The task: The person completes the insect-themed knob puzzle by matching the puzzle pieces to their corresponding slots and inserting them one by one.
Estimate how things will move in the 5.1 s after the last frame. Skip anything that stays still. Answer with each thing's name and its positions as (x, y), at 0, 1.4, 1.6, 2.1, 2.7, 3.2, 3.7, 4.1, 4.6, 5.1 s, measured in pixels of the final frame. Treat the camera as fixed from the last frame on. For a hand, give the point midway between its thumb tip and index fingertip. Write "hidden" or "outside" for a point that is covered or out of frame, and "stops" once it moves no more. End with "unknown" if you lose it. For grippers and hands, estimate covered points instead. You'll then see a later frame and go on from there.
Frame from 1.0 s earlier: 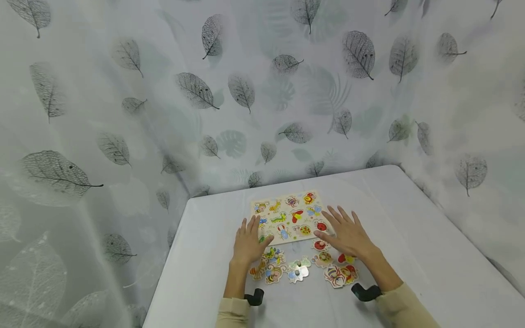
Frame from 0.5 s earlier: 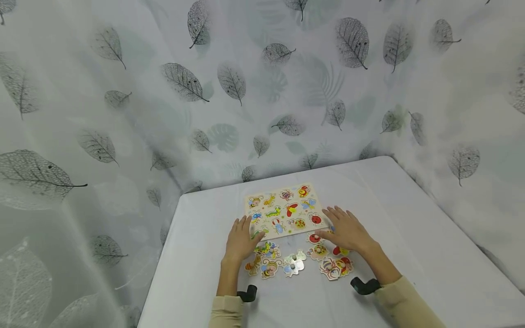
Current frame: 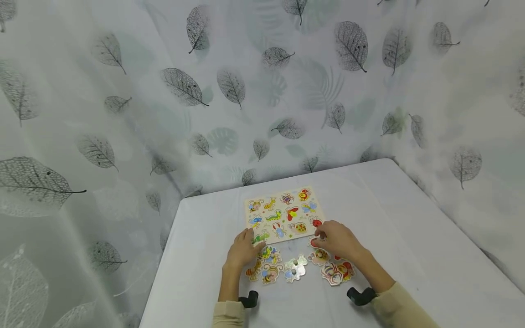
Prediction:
red ladybug puzzle piece: (315, 242) (315, 241) (313, 239) (316, 224) (317, 220) stops
right hand: (317, 242) (318, 241) (318, 240) (320, 227) (320, 220) (317, 220) stops

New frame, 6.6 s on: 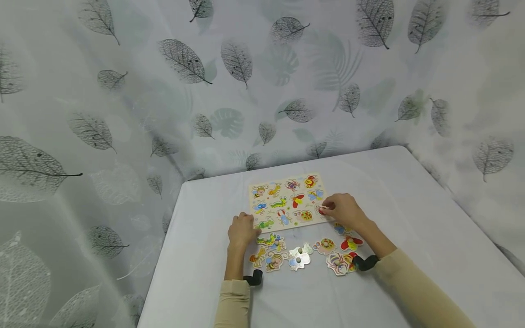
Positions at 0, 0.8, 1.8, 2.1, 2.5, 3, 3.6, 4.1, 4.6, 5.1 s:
blue winged insect puzzle piece: (340, 229) (340, 229) (341, 228) (339, 226) (338, 225) (333, 220) (329, 216) (328, 213) (324, 209) (322, 204)
right hand: (325, 210) (342, 224) (346, 226) (346, 225) (344, 223) (339, 218) (336, 214) (335, 211) (332, 206) (330, 202)

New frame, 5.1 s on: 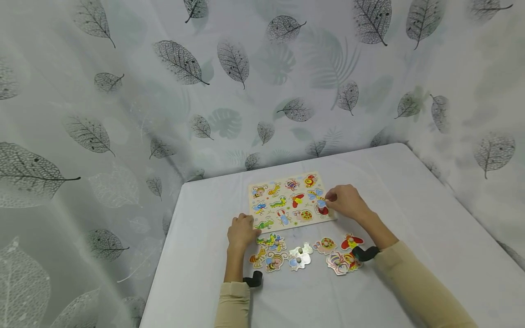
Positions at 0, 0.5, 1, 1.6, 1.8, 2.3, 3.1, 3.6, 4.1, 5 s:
blue winged insect puzzle piece: (322, 203) (319, 199) (314, 197) stops
right hand: (329, 201) (327, 198) (323, 196) (321, 194) (320, 194) (319, 194) (317, 194) (318, 194) (318, 194) (320, 200)

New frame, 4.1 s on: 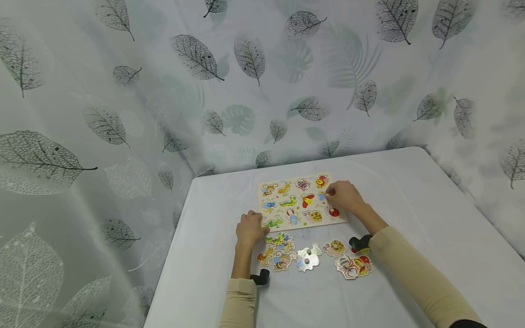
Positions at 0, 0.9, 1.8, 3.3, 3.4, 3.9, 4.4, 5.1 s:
right hand: (330, 196) (332, 202) (333, 212) (335, 244) stops

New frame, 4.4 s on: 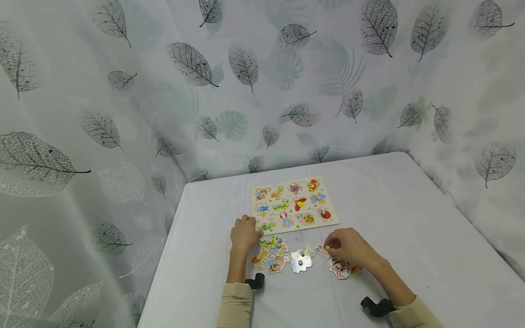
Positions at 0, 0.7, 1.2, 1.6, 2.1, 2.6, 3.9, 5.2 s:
pink and yellow snail puzzle piece: (325, 250) (324, 247) (322, 241) (321, 236) (319, 234) (316, 231) (313, 227) (306, 220)
right hand: (329, 250) (329, 247) (327, 241) (326, 236) (324, 234) (322, 232) (318, 227) (311, 220)

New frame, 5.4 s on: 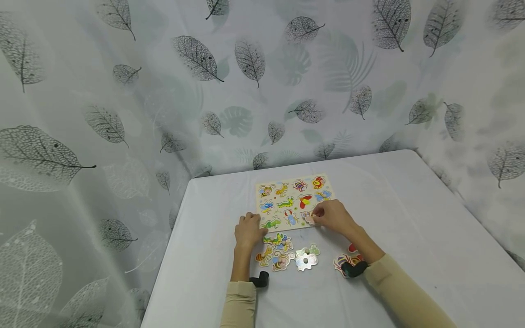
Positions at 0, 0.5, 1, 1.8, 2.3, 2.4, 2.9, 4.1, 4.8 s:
right hand: (316, 218) (315, 216) (313, 217) (313, 217) (313, 217) (314, 216) (325, 222) (347, 233) (361, 244)

